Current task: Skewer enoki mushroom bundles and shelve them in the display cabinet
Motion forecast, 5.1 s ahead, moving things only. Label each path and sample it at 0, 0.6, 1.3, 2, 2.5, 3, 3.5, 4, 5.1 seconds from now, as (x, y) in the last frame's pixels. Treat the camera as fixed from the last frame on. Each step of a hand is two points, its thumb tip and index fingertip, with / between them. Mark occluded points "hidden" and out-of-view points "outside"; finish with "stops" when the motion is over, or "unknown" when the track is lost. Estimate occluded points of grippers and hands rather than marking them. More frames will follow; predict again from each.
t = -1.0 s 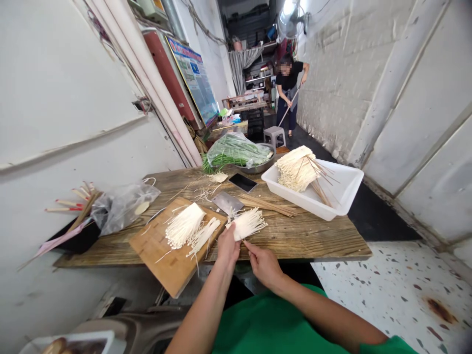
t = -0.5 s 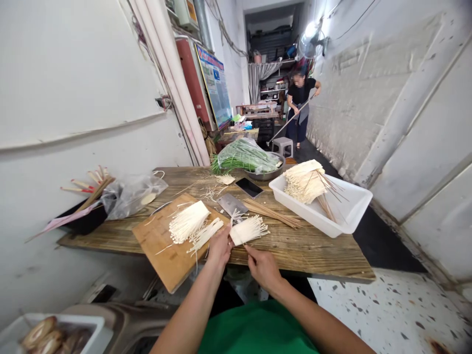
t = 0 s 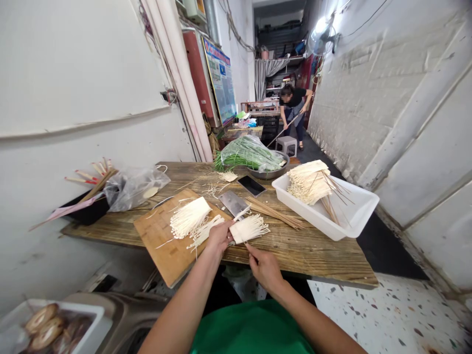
wide enoki bundle on a skewer: (249, 229) (250, 226) (248, 209) (253, 220) (251, 223) (248, 233) (251, 227) (254, 226) (249, 220)
right hand: (252, 257)/(245, 246) (251, 255)/(244, 245) (270, 222)/(262, 216) (275, 212)/(268, 208) (262, 219)/(259, 213) (251, 219)/(276, 219) (253, 215)/(275, 212) (257, 216)/(274, 216) (252, 211)/(251, 214)

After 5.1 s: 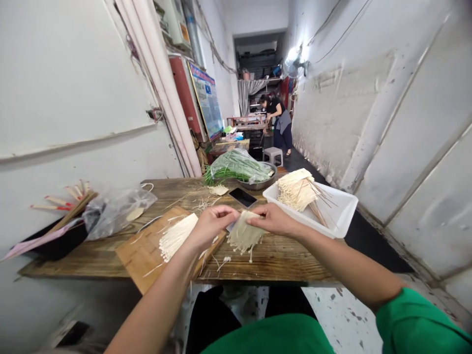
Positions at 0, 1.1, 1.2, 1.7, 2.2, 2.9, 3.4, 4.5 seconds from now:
wide enoki bundle on a skewer: (246, 232) (263, 238) (261, 234) (260, 232) (256, 229) (253, 228) (255, 234) (262, 177)
left hand: (241, 214)/(239, 217) (249, 226)/(245, 234) (247, 224)/(244, 232) (245, 218)/(243, 226) (243, 220)/(242, 226) (245, 219)/(247, 217) (250, 217)/(248, 224) (243, 189)/(233, 171)
right hand: (248, 223)/(246, 226) (255, 228)/(259, 232) (258, 226)/(256, 225) (257, 220)/(252, 217) (260, 218)/(262, 219) (263, 219)/(263, 220) (251, 219)/(253, 222) (313, 185)/(312, 194)

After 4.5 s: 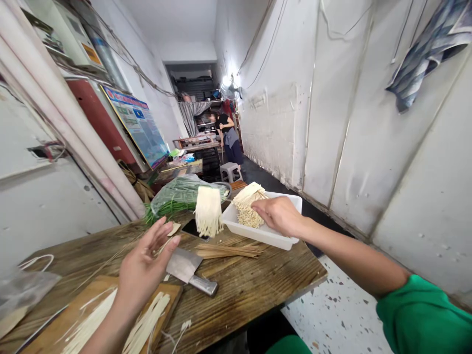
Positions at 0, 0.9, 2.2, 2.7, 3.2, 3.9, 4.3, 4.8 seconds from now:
wide enoki bundle on a skewer: (209, 210) (248, 203) stops
bamboo skewer: hidden hidden (278, 271) (266, 266) (229, 299) (182, 303) (170, 294) (165, 296)
small enoki mushroom bundle: (148, 323) (148, 323) (148, 323) (153, 314) (154, 314) (110, 347) (100, 339) (99, 339)
left hand: (181, 238)/(168, 216) (167, 328)/(171, 308) (246, 280)/(241, 264) (162, 317)/(160, 309) (167, 313)/(169, 307) (130, 311)/(135, 309) (120, 302)/(124, 296) (120, 301)/(124, 298)
right hand: (257, 209)/(259, 217) (270, 200)/(275, 199) (300, 276)/(304, 284) (284, 270)/(279, 268) (255, 307)/(242, 299) (208, 305)/(194, 302) (196, 296)/(182, 291) (192, 298)/(178, 294)

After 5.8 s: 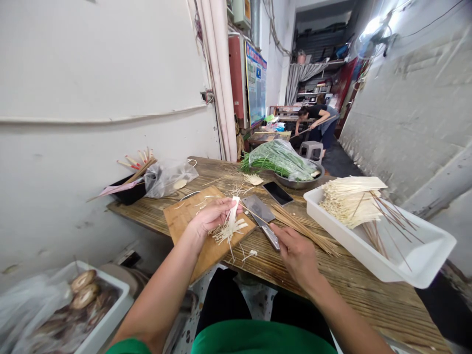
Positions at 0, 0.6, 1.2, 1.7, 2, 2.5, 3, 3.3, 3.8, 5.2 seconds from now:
bamboo skewer: (259, 218) (259, 218) (260, 219) (261, 221) (266, 221) (268, 219) (270, 220) (272, 225) (304, 217) (263, 226)
small enoki mushroom bundle: (231, 216) (230, 218) (232, 221) (240, 227) (246, 227) (250, 226) (251, 226) (253, 231) (290, 218) (253, 241)
left hand: (238, 204)/(239, 204) (239, 206)/(239, 205) (243, 208)/(242, 209) (251, 214)/(251, 215) (259, 215)/(259, 216) (261, 216)/(260, 216) (264, 216)/(263, 215) (268, 222)/(265, 223) (242, 223)/(242, 223) (248, 219)/(247, 218)
right hand: (281, 237)/(270, 226) (281, 238)/(271, 227) (284, 239)/(272, 229) (281, 239)/(268, 228) (280, 233)/(269, 225) (281, 230)/(270, 222) (278, 228)/(268, 221) (271, 226)/(264, 224) (305, 223)/(301, 222) (265, 233)/(262, 236)

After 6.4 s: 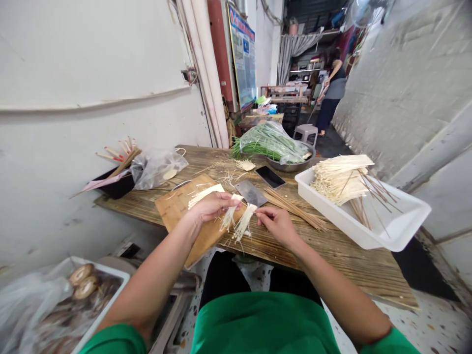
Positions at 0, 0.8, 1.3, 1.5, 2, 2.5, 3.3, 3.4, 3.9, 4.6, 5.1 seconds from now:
bamboo skewer: (255, 208) (260, 205) (263, 207) (263, 208) (264, 208) (268, 207) (259, 215) (261, 215) (257, 214) (280, 204) (290, 219)
small enoki mushroom bundle: (245, 220) (249, 217) (250, 219) (250, 219) (252, 219) (251, 216) (233, 221) (232, 221) (228, 217) (260, 197) (274, 195)
small enoki mushroom bundle: (231, 210) (238, 210) (239, 211) (239, 211) (241, 212) (243, 211) (229, 212) (229, 212) (227, 210) (256, 192) (267, 196)
left hand: (239, 203)/(240, 203) (244, 200)/(246, 200) (243, 201)/(245, 199) (244, 202)/(246, 200) (246, 200)/(248, 199) (248, 202)/(253, 197) (243, 203)/(246, 204) (243, 202)/(246, 203) (234, 196)/(241, 199) (219, 205)/(208, 185) (223, 201)/(225, 198)
right hand: (258, 214)/(253, 217) (262, 211)/(260, 218) (263, 213)/(260, 218) (265, 212)/(261, 216) (266, 212)/(262, 217) (265, 210)/(261, 213) (266, 218)/(260, 220) (265, 217)/(260, 219) (262, 217)/(258, 220) (280, 208)/(276, 209) (286, 214)/(284, 214)

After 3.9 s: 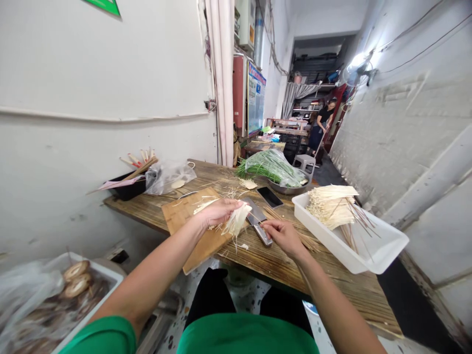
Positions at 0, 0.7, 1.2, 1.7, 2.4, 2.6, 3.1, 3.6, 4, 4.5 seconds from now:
bamboo skewer: (260, 222) (279, 219) (287, 234) stops
small enoki mushroom bundle: (239, 219) (263, 209) (275, 209) stops
small enoki mushroom bundle: (234, 217) (259, 207) (267, 212) stops
steel cleaver: (256, 216) (256, 216) (256, 216) (256, 209) (254, 191) (247, 191) (273, 187) (252, 199) (250, 216) (249, 217)
left hand: (244, 204)/(248, 209) (226, 213)/(218, 195) (229, 211)/(230, 209) (230, 215)/(231, 210) (241, 218)/(241, 216) (255, 207)/(260, 213) (263, 210)/(261, 213) (233, 211)/(232, 208) stops
right hand: (264, 225)/(260, 229) (280, 222)/(275, 224) (284, 230)/(282, 230) (266, 232)/(265, 231) (271, 215)/(270, 208) (268, 214)/(264, 208) (273, 214)/(282, 199) (255, 219)/(258, 224) (252, 227)/(253, 233) (252, 230)/(253, 236)

